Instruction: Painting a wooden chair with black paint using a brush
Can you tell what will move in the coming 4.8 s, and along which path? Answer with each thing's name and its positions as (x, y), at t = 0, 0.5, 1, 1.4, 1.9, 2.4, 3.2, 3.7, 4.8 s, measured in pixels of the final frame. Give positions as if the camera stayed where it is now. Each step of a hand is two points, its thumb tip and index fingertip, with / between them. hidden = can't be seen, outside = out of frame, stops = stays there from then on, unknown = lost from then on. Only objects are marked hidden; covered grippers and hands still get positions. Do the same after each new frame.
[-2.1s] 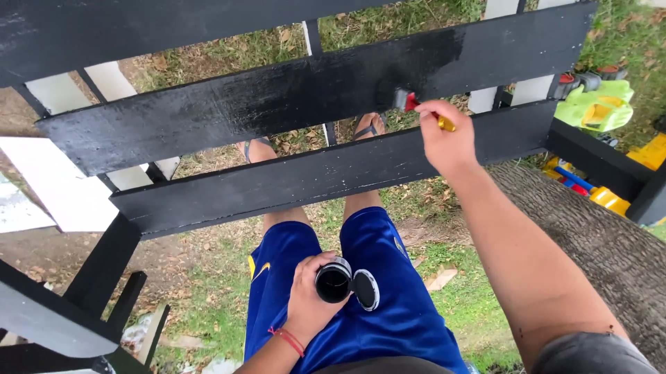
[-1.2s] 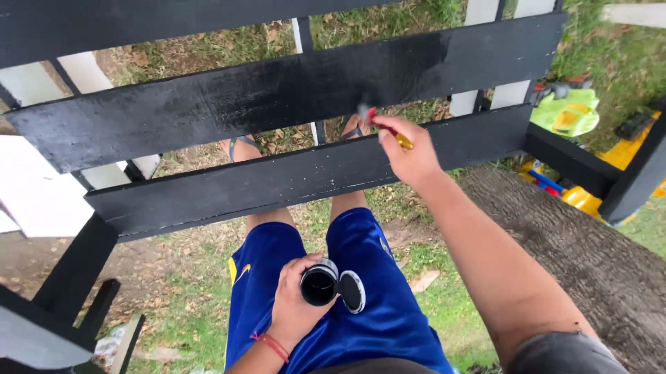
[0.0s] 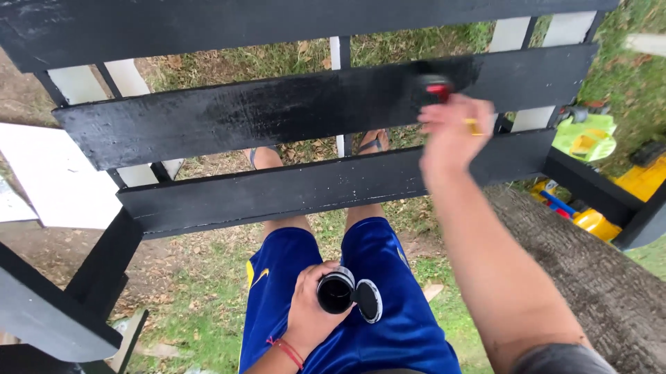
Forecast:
red and yellow paintbrush: (447, 101) (298, 129) (460, 105) (221, 167) (414, 117) (282, 153) (416, 152) (478, 147) (454, 141)
small black paint jar with attached lid: (336, 291) (330, 291) (324, 293) (313, 301) (310, 301) (314, 301) (347, 291) (352, 288) (352, 290)
left hand: (354, 301)/(334, 269) (349, 299)/(328, 267) (340, 300)/(320, 271) (324, 307)/(309, 279) (323, 308)/(308, 277) (325, 307)/(313, 279) (360, 298)/(346, 267) (365, 297)/(353, 267) (365, 300)/(351, 272)
right hand: (451, 106)/(449, 98) (297, 136)/(296, 139) (462, 113)/(459, 115) (222, 183)/(213, 173) (415, 130)/(407, 118) (282, 169)/(276, 162) (412, 165)/(407, 161) (478, 159)/(475, 154) (455, 144)/(446, 144)

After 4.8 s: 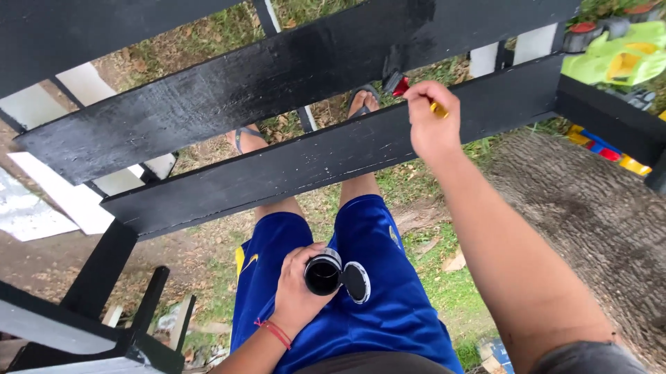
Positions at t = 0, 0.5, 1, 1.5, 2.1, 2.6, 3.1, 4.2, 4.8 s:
red and yellow paintbrush: (412, 95) (474, 91) (320, 119) (448, 88) (417, 67) (296, 138) (397, 107) (312, 144) (275, 154)
small black paint jar with attached lid: (324, 273) (324, 273) (319, 276) (316, 276) (314, 279) (309, 283) (304, 281) (281, 289) (271, 297)
left hand: (340, 281)/(319, 254) (341, 282)/(321, 252) (337, 284)/(316, 256) (333, 283)/(312, 253) (332, 288)/(310, 259) (328, 288)/(304, 262) (323, 288)/(300, 261) (298, 290)/(274, 269) (289, 299)/(264, 279)
right hand: (415, 98)/(403, 101) (470, 116)/(457, 105) (324, 140)/(314, 142) (439, 113)/(435, 111) (421, 79)/(405, 80) (295, 148)/(288, 150) (398, 134)/(389, 120) (315, 171)/(310, 163) (276, 174)/(275, 173)

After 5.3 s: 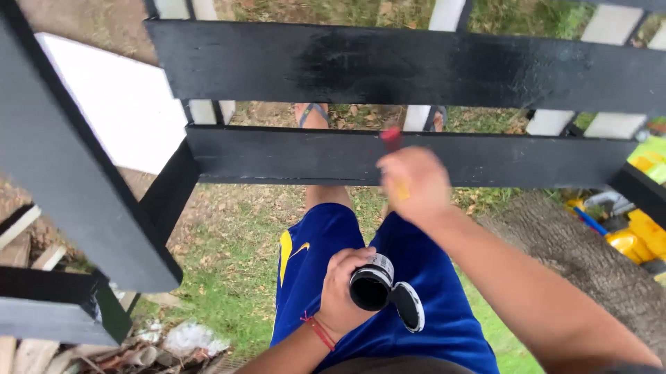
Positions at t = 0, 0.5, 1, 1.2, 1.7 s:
red and yellow paintbrush: (392, 150) (331, 127) (375, 115) (387, 115) (306, 125)
small black paint jar with attached lid: (371, 285) (351, 286) (333, 288) (337, 285) (318, 294)
left hand: (386, 287)/(366, 263) (368, 288)/(346, 264) (347, 292)/(331, 267) (355, 294)/(338, 262) (343, 302)/(316, 268)
right hand: (391, 175)/(381, 166) (327, 149)/(325, 147) (374, 130)/(365, 131) (385, 143)/(377, 138) (310, 147)/(304, 149)

